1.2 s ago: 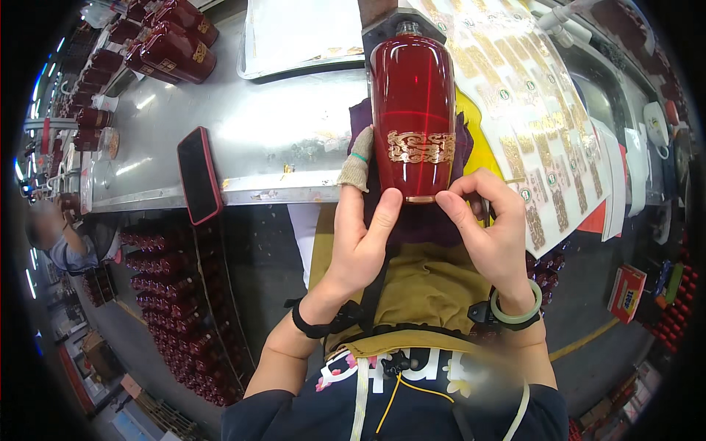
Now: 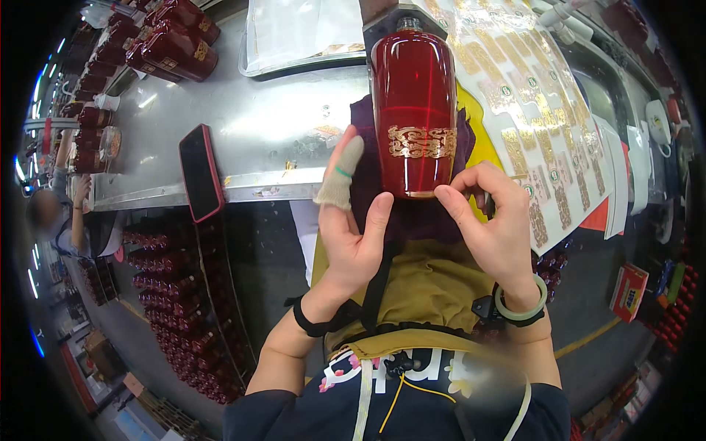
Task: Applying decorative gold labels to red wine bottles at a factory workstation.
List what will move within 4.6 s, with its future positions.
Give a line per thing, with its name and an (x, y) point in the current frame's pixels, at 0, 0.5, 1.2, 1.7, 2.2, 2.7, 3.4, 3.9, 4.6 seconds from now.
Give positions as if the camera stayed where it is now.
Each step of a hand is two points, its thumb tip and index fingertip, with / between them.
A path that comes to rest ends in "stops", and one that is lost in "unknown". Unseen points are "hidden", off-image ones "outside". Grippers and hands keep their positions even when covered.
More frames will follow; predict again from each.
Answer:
thin gold label strip: (422, 195) (428, 194) (434, 195) stops
left hand: (388, 193)/(359, 141) (404, 196)/(403, 187) (396, 195)/(401, 192) (408, 194)/(372, 133) unknown
right hand: (442, 191)/(458, 195) (442, 192)/(458, 196) (460, 194)/(468, 193) (462, 197)/(467, 194) (467, 198)/(473, 197) (469, 195)/(474, 196) (469, 195)/(474, 196) (467, 196)/(472, 195) (467, 191)/(473, 190)

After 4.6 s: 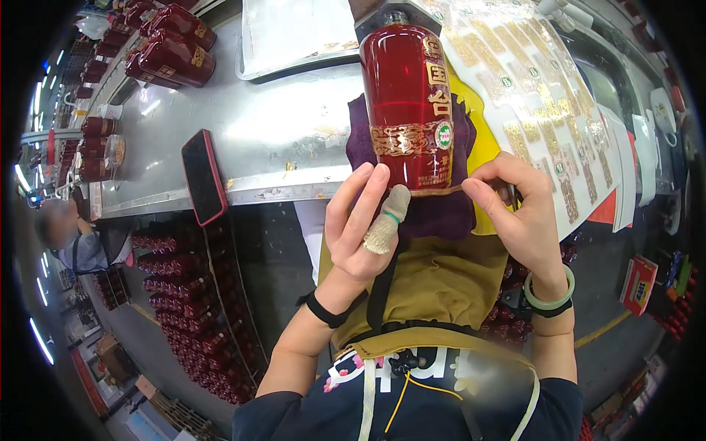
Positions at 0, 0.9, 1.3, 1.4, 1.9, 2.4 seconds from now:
left hand: (391, 192)/(389, 176) (393, 193)/(393, 176) (392, 186)/(391, 182) (391, 188)/(390, 183) (411, 188)/(415, 178) (396, 189)/(396, 188)

